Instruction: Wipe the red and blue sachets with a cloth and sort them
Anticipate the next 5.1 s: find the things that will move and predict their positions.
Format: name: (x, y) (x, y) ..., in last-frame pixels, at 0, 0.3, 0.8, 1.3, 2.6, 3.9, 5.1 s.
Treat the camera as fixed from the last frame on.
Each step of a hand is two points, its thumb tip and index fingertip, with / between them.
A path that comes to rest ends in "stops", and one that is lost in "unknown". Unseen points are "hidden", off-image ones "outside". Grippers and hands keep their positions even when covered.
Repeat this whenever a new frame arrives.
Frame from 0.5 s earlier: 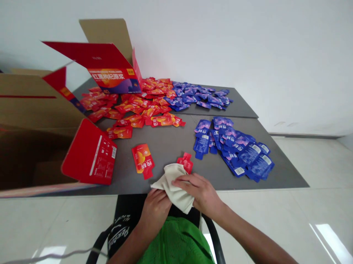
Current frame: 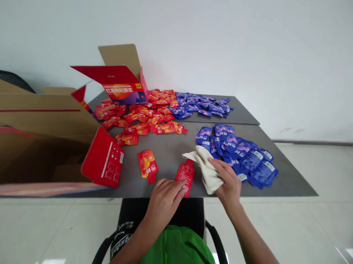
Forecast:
white cloth: (206, 169) (228, 192) (230, 195) (228, 194) (199, 164) (182, 188) (190, 173)
red sachet: (185, 177) (188, 178) (186, 174) (191, 176) (189, 178) (193, 171) (188, 183)
left hand: (185, 189)/(187, 183) (194, 168)/(187, 156) (194, 164)/(195, 159) (186, 200)/(191, 192) (182, 199)/(189, 197) (181, 199)/(185, 202) (182, 199)/(188, 198)
right hand: (209, 172)/(208, 161) (228, 193)/(230, 181) (231, 199)/(232, 187) (228, 197)/(230, 186) (204, 170)/(196, 161) (190, 190)/(181, 180) (194, 177)/(186, 168)

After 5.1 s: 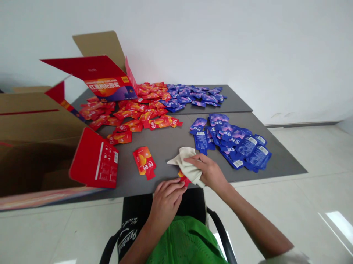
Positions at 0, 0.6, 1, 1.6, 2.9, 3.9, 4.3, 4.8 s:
white cloth: (188, 165) (194, 156) (185, 175) (189, 164) (192, 154) (210, 165) (223, 173) (227, 190)
red sachet: (186, 175) (188, 170) (191, 162) (186, 174) (188, 170) (190, 170) (193, 163) (191, 158)
left hand: (182, 191)/(188, 189) (182, 191)/(188, 189) (181, 191)/(186, 193) (182, 190)/(188, 190) (182, 190)/(188, 188) (192, 182)/(189, 172) (192, 172)/(190, 163) (193, 156)/(192, 164)
right hand: (192, 168)/(184, 160) (198, 161)/(190, 152) (192, 176)/(181, 170) (194, 167)/(185, 160) (198, 159)/(189, 151) (212, 166)/(210, 156) (223, 173)/(224, 164) (227, 187)/(220, 178)

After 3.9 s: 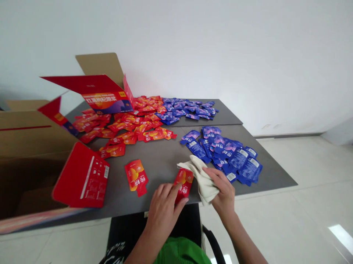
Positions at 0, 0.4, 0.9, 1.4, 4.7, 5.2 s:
white cloth: (202, 180) (216, 189) (220, 207) (225, 216) hidden hidden
red sachet: (184, 185) (186, 177) (184, 172) (213, 141) (148, 168) (148, 168)
left hand: (185, 199)/(182, 188) (186, 187)/(184, 177) (186, 170)/(185, 179) (217, 139)/(217, 146) (164, 140)/(166, 135) (162, 136)/(159, 132)
right hand: (204, 181)/(202, 170) (216, 188)/(216, 178) (219, 204)/(212, 193) (222, 214)/(214, 202) unknown

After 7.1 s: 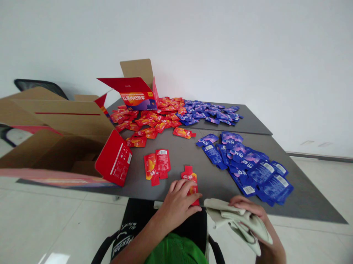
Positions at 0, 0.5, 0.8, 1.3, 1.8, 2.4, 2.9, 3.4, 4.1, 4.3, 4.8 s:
white cloth: (237, 221) (226, 192) (182, 186) (186, 177) (189, 173) (182, 188) (184, 184) (188, 177) (184, 194) (191, 166) (188, 174)
red sachet: (190, 186) (186, 181) (188, 178) (184, 182) (184, 183) (187, 176) (186, 178) (184, 183) (187, 175) (185, 180) (185, 183)
left hand: (201, 212)/(203, 196) (182, 206)/(192, 203) (182, 205)/(188, 201) (179, 202)/(187, 201) (179, 202)/(187, 200) (180, 202)/(185, 201) (180, 203)/(185, 201) (180, 202)/(186, 201) (179, 202)/(185, 203) (180, 202)/(186, 199) (180, 203)/(186, 200)
right hand: (239, 222)/(234, 207) (224, 189)/(224, 178) (188, 189)/(179, 182) (191, 180)/(183, 169) (194, 176)/(186, 167) (189, 191)/(179, 181) (192, 186)/(182, 176) (194, 179)/(185, 170) (188, 197)/(178, 188) (195, 170)/(188, 161) (192, 177)/(184, 168)

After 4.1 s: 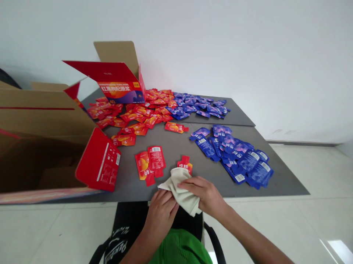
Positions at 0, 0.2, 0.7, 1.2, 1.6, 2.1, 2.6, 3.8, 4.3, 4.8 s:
white cloth: (183, 190) (187, 162) (184, 169) (183, 187) (200, 161) (226, 193) (225, 193) (195, 167) (197, 167) (194, 172)
red sachet: (184, 171) (183, 176) (182, 179) (184, 172) (184, 174) (186, 177) (188, 174) (192, 178) stops
left hand: (178, 198)/(183, 198) (179, 198)/(185, 195) (179, 199)/(185, 195) (178, 199)/(182, 199) (184, 191)/(186, 191) (190, 164)/(186, 154) (194, 158)/(193, 160) (191, 200)/(195, 200) stops
right hand: (187, 193)/(177, 185) (191, 165)/(184, 157) (189, 172)/(180, 164) (189, 190)/(179, 182) (202, 161)/(200, 150) (225, 192)/(227, 181) (225, 192)/(226, 181) (200, 169)/(192, 162) (201, 170)/(193, 162) (198, 175)/(191, 166)

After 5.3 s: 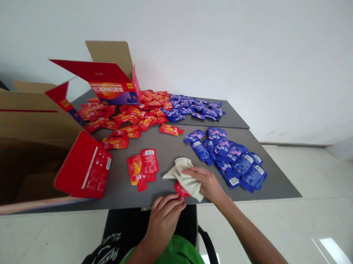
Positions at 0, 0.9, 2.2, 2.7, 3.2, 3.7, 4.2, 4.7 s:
white cloth: (185, 177) (181, 193) (182, 192) (207, 185) (222, 199) (225, 202) (221, 199) (220, 197)
red sachet: (183, 184) (187, 174) (189, 174) (188, 180) (193, 173) (187, 164) (140, 163) (143, 168)
left hand: (181, 206)/(187, 206) (181, 205)/(185, 209) (180, 205)/(185, 209) (190, 198)/(190, 186) (193, 181)/(190, 175) (183, 171)/(183, 171) (132, 166)/(144, 154) (139, 173)/(142, 161)
right hand: (189, 179)/(181, 172) (189, 194)/(178, 186) (188, 196)/(179, 188) (208, 186)/(207, 175) (219, 197)/(220, 187) (222, 199)/(221, 188) stops

